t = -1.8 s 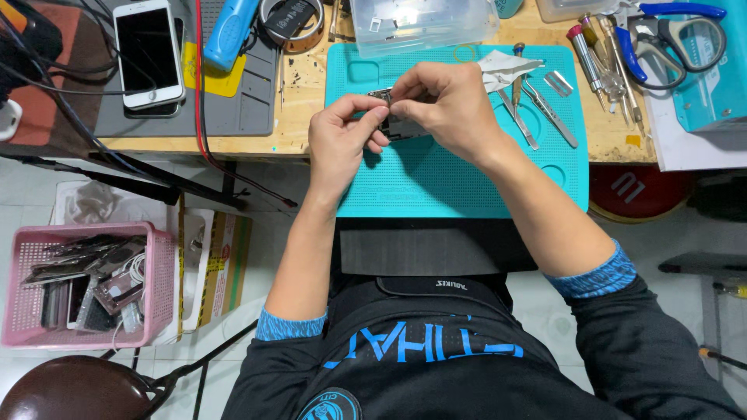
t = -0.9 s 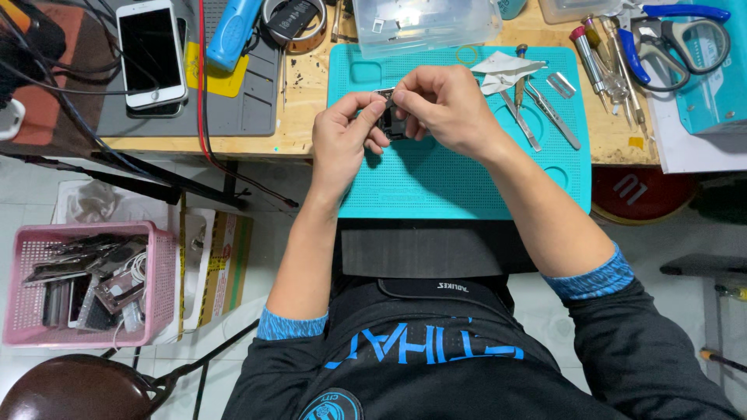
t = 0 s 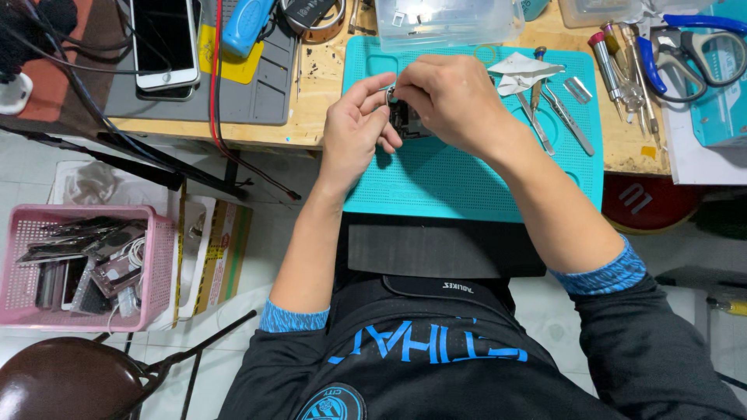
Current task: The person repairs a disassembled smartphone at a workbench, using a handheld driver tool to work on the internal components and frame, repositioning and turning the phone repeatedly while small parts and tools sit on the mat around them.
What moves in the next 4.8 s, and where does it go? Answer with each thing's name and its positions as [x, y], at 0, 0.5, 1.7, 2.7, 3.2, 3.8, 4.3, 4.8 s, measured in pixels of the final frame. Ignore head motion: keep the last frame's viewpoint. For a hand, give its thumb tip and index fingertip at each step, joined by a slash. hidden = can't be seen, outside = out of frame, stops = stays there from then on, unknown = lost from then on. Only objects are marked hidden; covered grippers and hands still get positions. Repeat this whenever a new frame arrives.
opened smartphone chassis: [411, 117] [404, 120] [438, 110] [447, 111] [455, 113] [445, 118] [435, 120] [431, 120]
brass precision screwdriver: hidden hidden [498, 104] [513, 75] [507, 56] [462, 54] [444, 64] [434, 68]
left hand: [386, 108]/[392, 77] [387, 104]/[394, 77] [384, 95]/[385, 80] [390, 88]/[401, 78] [403, 102]/[407, 92] [385, 104]/[397, 91] [376, 107]/[397, 100] [374, 105]/[391, 100]
right hand: [402, 89]/[408, 87] [396, 92]/[408, 88] [533, 36]/[526, 27] [514, 81]/[517, 76] [515, 38]/[511, 39] [450, 65]/[467, 39] [432, 82]/[454, 39] [422, 87]/[451, 33]

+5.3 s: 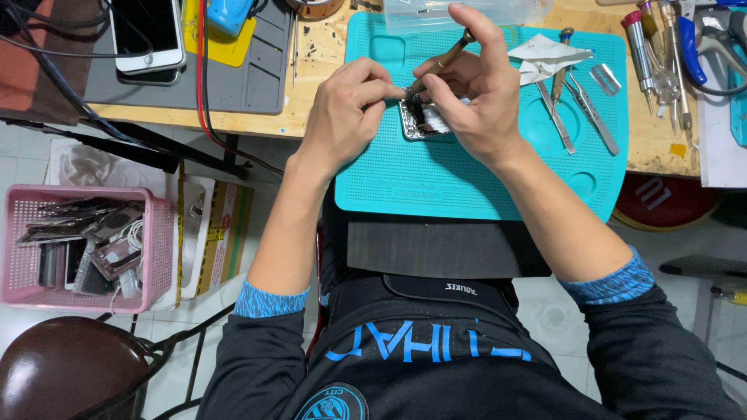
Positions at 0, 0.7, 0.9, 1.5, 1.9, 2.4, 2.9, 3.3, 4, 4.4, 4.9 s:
opened smartphone chassis: [437, 117] [432, 118] [429, 117] [437, 117] [442, 116] [442, 116] [438, 119] [457, 111] [456, 109] [465, 109] [464, 109]
brass precision screwdriver: [444, 62] [439, 64] [430, 62] [415, 59] [410, 63] [412, 58] [413, 60] [477, 26] [491, 21] [513, 22] [505, 38]
left hand: [376, 97]/[397, 94] [378, 99]/[396, 96] [378, 100]/[392, 99] [376, 102]/[388, 102] [378, 101]/[390, 101] [377, 101]/[391, 102] [378, 102]/[391, 97] [382, 102]/[398, 98] [424, 142]/[396, 90] [427, 142]/[410, 86] [424, 127]/[418, 75]
right hand: [428, 79]/[459, 18] [422, 80]/[451, 19] [416, 82]/[434, 23] [405, 71]/[403, 18] [412, 66]/[401, 20] [409, 71]/[402, 18] [415, 72]/[410, 11] [474, 23]/outside [491, 10]/[501, 1] [523, 10]/outside [505, 36]/[521, 19]

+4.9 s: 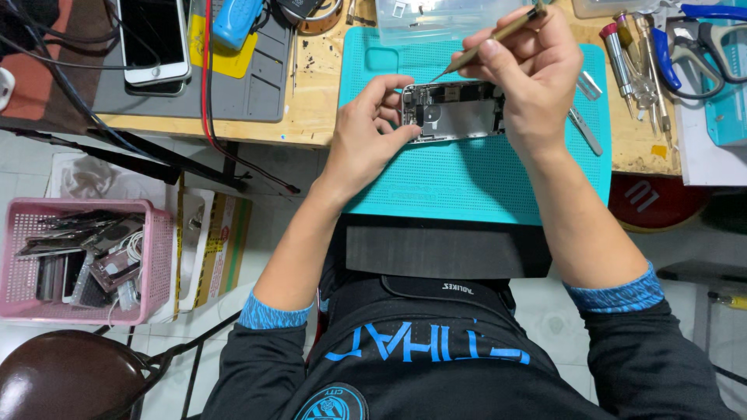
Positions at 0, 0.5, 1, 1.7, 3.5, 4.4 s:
brass precision screwdriver: [488, 44] [459, 66] [446, 72] [425, 85] hidden [542, 53]
left hand: [417, 130]/[411, 81] [417, 125]/[409, 80] [414, 128]/[409, 84] [415, 122]/[416, 86] [402, 77]/[396, 72] [457, 92]/[454, 89]
right hand: [488, 43]/[503, 28] [456, 73]/[470, 58] [434, 81]/[449, 55] [429, 91]/[428, 45] outside [535, 53]/[551, 36]

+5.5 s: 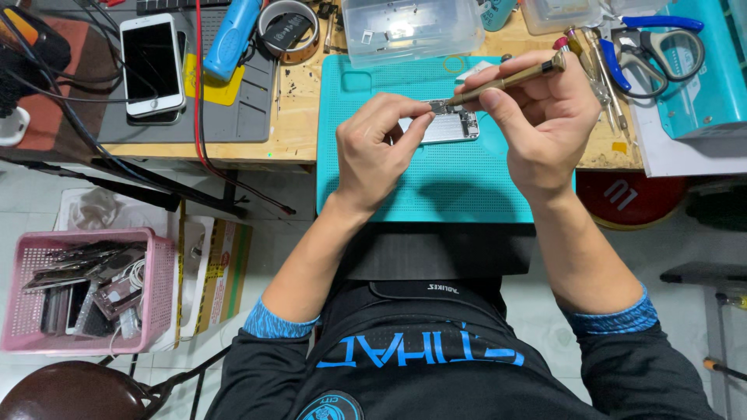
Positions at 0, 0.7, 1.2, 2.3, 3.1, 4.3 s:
opened smartphone chassis: [444, 125] [444, 125] [444, 125] [411, 126] stops
brass precision screwdriver: [500, 84] [492, 90] [490, 69] [396, 76] [363, 88] [366, 83]
left hand: [428, 114]/[425, 108] [431, 116]/[427, 110] [397, 155]/[364, 87] [392, 149]/[369, 100] stops
right hand: [490, 89]/[507, 75] [481, 96]/[494, 81] [476, 78]/[501, 48] [392, 86]/[396, 44] [368, 94]/[348, 66] [367, 86]/[349, 59]

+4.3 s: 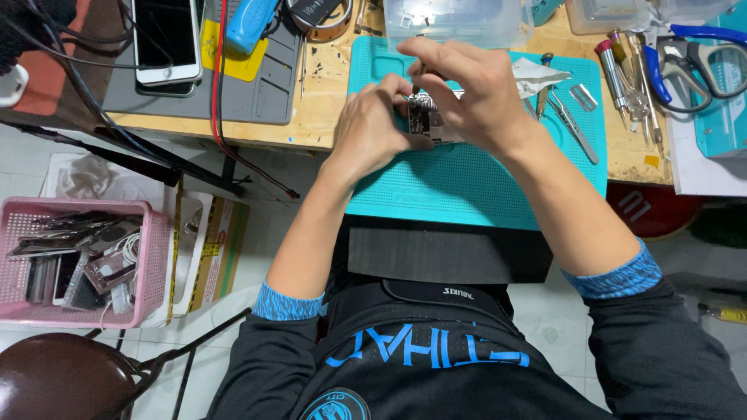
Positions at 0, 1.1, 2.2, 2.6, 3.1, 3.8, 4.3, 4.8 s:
opened smartphone chassis: [437, 119] [436, 120] [475, 115] [482, 115] [478, 122] [490, 116] [490, 115] [488, 126]
brass precision screwdriver: [418, 73] [419, 69] [487, 50] [493, 85] [488, 91] [502, 84] [509, 86] [509, 91]
left hand: [427, 146]/[406, 93] [429, 148]/[405, 95] [432, 142]/[417, 100] [432, 140]/[422, 93] [426, 100]/[423, 98] [431, 93]/[430, 91] [437, 80]/[438, 79] [431, 72]/[435, 75]
right hand: [417, 77]/[406, 45] [423, 77]/[404, 40] [479, 61]/[480, 30] [474, 88]/[480, 79] [467, 96]/[474, 86] [483, 86]/[487, 79] [486, 85]/[487, 74] [481, 94]/[487, 88]

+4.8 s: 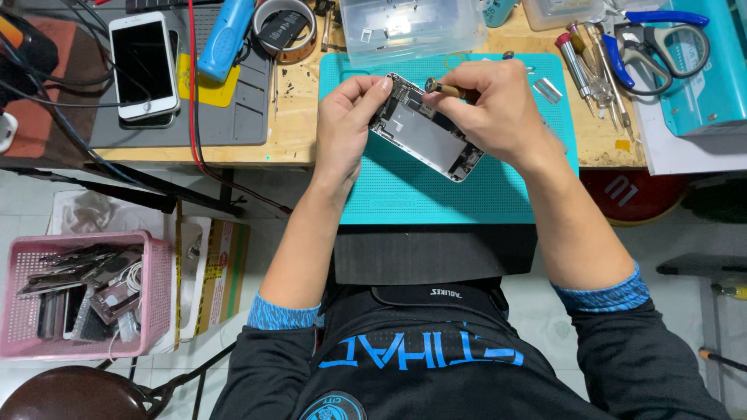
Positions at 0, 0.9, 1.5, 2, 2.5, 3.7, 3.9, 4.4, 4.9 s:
opened smartphone chassis: [427, 128] [422, 129] [421, 126] [428, 145] [421, 151] [416, 146] [412, 147] [412, 160] [409, 159]
brass precision screwdriver: [459, 93] [455, 99] [459, 99] [485, 77] [479, 87] [476, 89] [474, 90] [467, 100] [463, 102]
left hand: [385, 83]/[391, 84] [382, 75]/[392, 76] [379, 74]/[391, 81] [423, 113]/[432, 110] [421, 120]/[426, 117] [427, 110]/[421, 98] [424, 106]/[418, 102] [428, 114]/[415, 115] [425, 114]/[414, 114]
right hand: [433, 99]/[439, 92] [433, 101]/[433, 100] [432, 98]/[450, 112] [460, 80]/[453, 81] [450, 100]/[454, 101] [444, 101]/[449, 104] [446, 101]/[446, 101] [438, 112]/[440, 110] [437, 113]/[435, 109]

